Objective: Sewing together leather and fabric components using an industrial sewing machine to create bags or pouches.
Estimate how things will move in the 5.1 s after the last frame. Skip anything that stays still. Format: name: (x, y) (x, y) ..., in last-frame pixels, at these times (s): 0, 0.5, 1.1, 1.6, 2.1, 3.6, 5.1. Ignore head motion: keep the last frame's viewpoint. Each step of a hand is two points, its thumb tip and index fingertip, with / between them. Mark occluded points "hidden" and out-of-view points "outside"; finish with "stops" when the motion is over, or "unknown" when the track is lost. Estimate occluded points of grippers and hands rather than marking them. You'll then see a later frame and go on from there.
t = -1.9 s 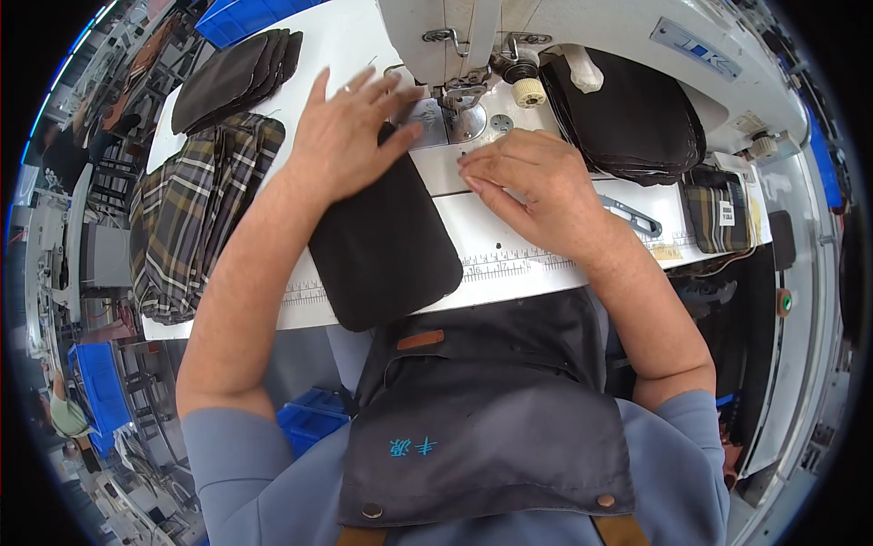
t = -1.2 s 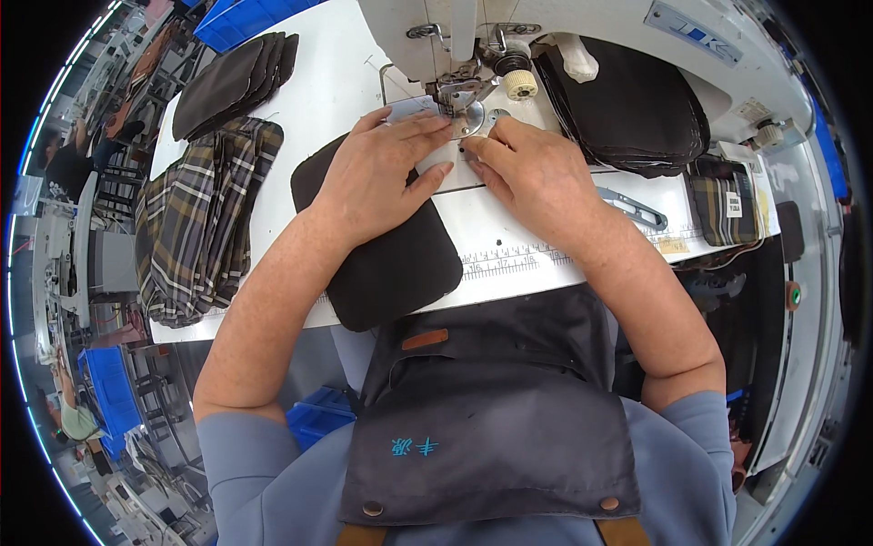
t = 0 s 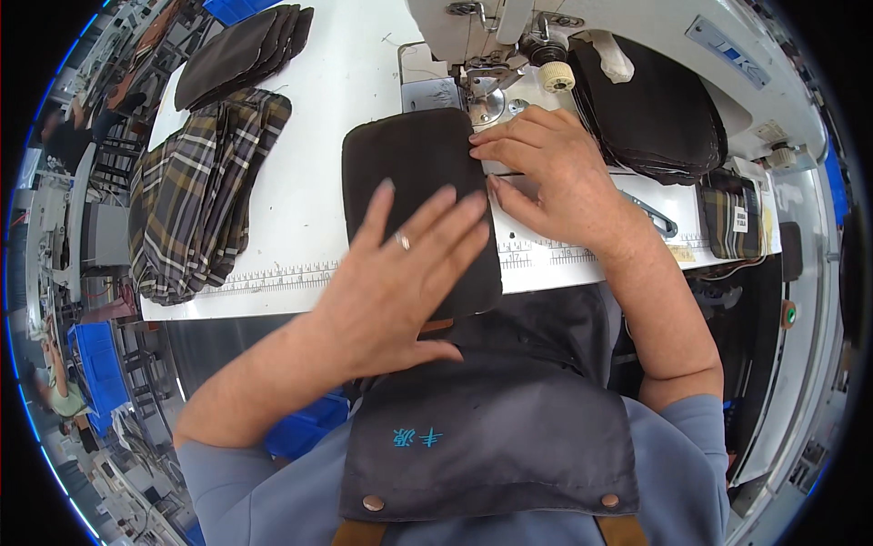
plaid fabric panel with black lining: (420, 212) (345, 206) (341, 215) (325, 211) (334, 224) (354, 221) (387, 228)
left hand: (458, 332)/(478, 219) (248, 200)/(303, 187) (240, 223)/(307, 202) (211, 220)/(256, 183) unknown
right hand: (504, 180)/(486, 156) (470, 197)/(468, 171) (481, 193)/(480, 178) (482, 179)/(480, 163) (505, 181)/(487, 147) (509, 172)/(489, 138) (513, 214)/(498, 194)

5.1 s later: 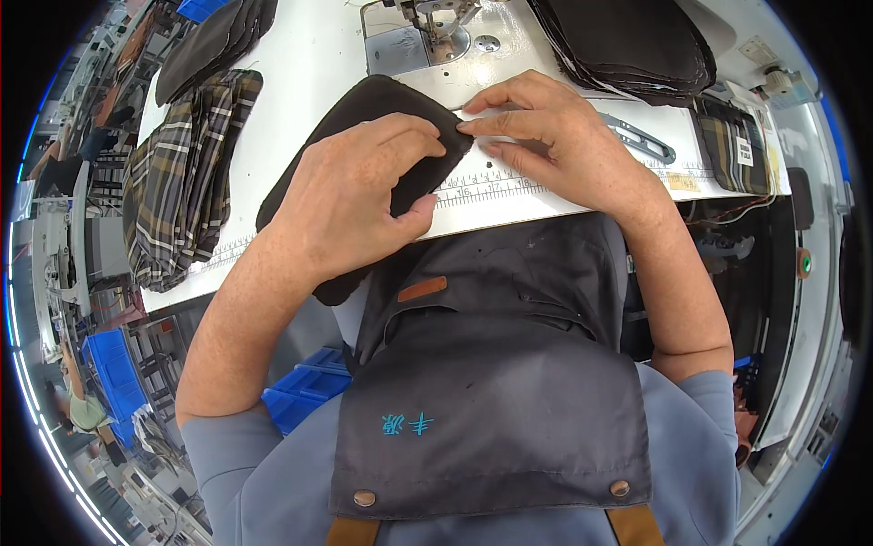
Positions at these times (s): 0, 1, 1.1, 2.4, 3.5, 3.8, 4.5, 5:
plaid fabric panel with black lining: (362, 177) (370, 181) (370, 180) (364, 127) (374, 133) (384, 129) (385, 113) (386, 109)
left hand: (422, 199)/(432, 154) (436, 145)/(444, 106) (436, 142)/(443, 103) (424, 76)/(426, 48) (423, 80)/(440, 53) (428, 81)/(442, 52) (435, 174)/(453, 119) (435, 147)/(452, 96)
right hand: (492, 149)/(473, 129) (476, 169)/(471, 130) (476, 166)/(470, 126) (456, 116)/(454, 73) (465, 127)/(459, 99) (469, 124)/(462, 97) (484, 229)/(479, 187) (485, 208)/(486, 173)

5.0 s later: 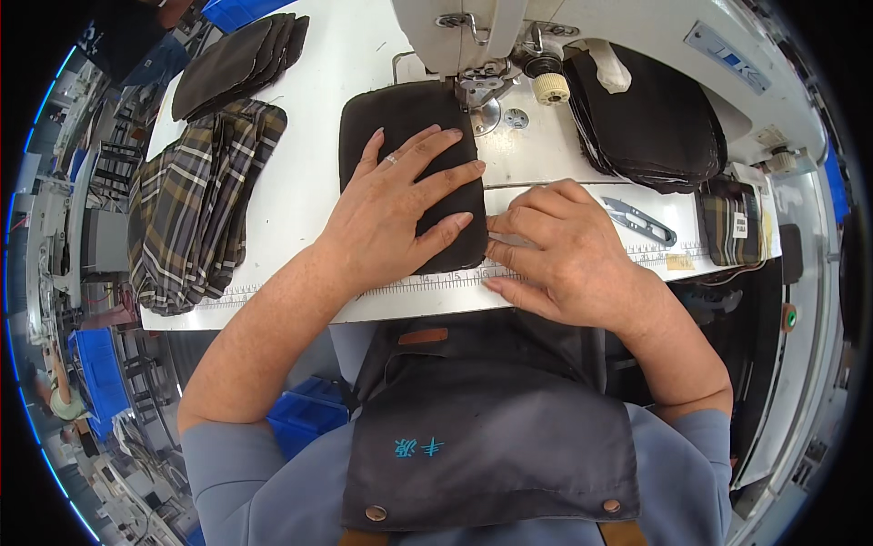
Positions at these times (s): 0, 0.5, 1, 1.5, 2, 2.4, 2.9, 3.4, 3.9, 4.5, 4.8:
plaid fabric panel with black lining: (412, 175) (409, 130) (409, 127) (411, 126) (410, 126) (410, 127) (407, 118) (404, 119) (399, 88) (374, 100) (370, 109)
left hand: (455, 217)/(476, 167) (459, 173)/(470, 131) (448, 206)/(463, 188) (444, 196)/(453, 190) (448, 205)/(452, 196) (454, 201)/(457, 190) (440, 192)/(452, 168) (413, 194)/(455, 181) (415, 148)/(449, 140) (428, 140)/(453, 116) (428, 142)/(454, 114)
right hand: (498, 283)/(503, 251) (488, 226)/(493, 196) (490, 228)/(489, 204) (488, 234)/(487, 205) (491, 234)/(493, 212) (491, 199)/(488, 171) (476, 186)/(489, 178) (488, 192)/(488, 183) (485, 165)/(482, 143) (486, 162)/(485, 130) (484, 160)/(483, 128)

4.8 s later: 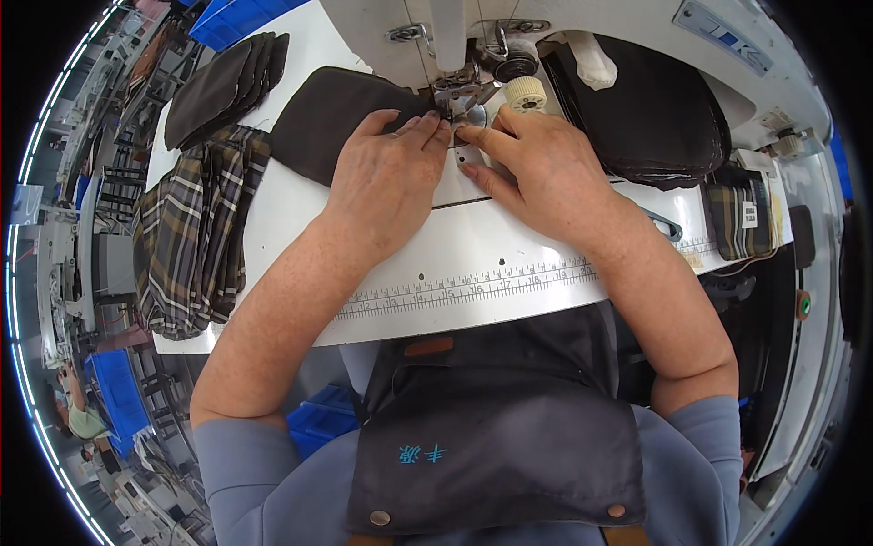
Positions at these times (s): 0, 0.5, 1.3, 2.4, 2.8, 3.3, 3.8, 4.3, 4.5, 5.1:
plaid fabric panel with black lining: (355, 127) (351, 156) (361, 172) (366, 165) (366, 156) (364, 140) (363, 138) (355, 129) (352, 136) (359, 180)
left hand: (417, 155)/(441, 124) (426, 165)/(446, 134) (434, 159)/(446, 136) (432, 194)/(453, 160) (431, 173)/(454, 137) (428, 173)/(449, 155) (424, 175)/(449, 156) (427, 153)/(444, 136) (431, 147)/(444, 128) (424, 163)/(442, 130)
right hand: (475, 169)/(472, 136) (476, 170)/(471, 142) (467, 206)/(468, 169) (484, 219)/(478, 202) (483, 200)/(480, 185) (480, 192)/(472, 172) (488, 175)/(483, 157) (481, 175)/(471, 139) (481, 176)/(472, 135) (475, 175)/(463, 139)

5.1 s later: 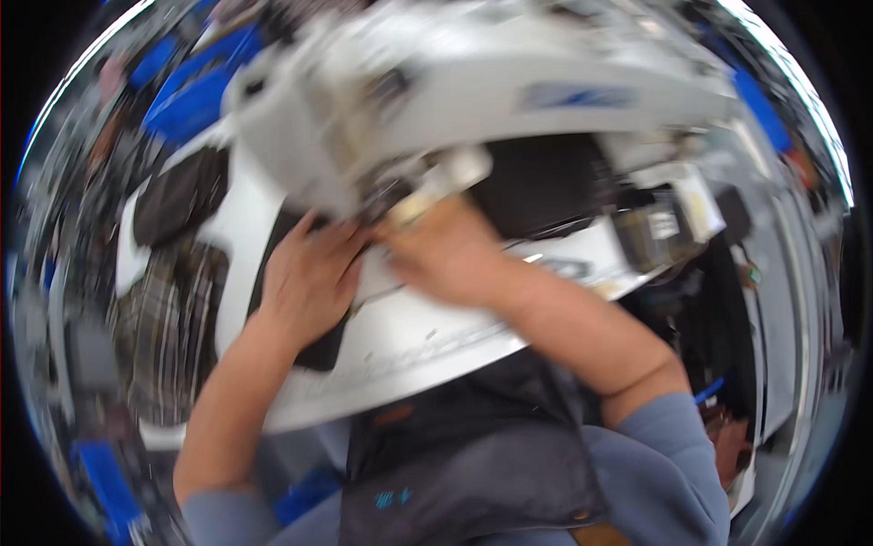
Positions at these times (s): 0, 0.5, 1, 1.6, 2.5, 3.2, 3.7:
plaid fabric panel with black lining: (306, 283) (325, 290) (313, 277) (312, 276) hidden hidden (307, 278)
left hand: (356, 260)/(366, 230) (364, 262)/(353, 227) (350, 239)/(343, 206) (343, 242)/(327, 205) (365, 282)/(364, 218) (345, 246)/(343, 196) (345, 269)/(342, 214)
right hand: (399, 263)/(384, 234) (380, 262)/(382, 243) (357, 251)/(363, 240) (373, 250)/(375, 241) (385, 275)/(381, 235) (394, 277)/(386, 233) (415, 317)/(414, 268)

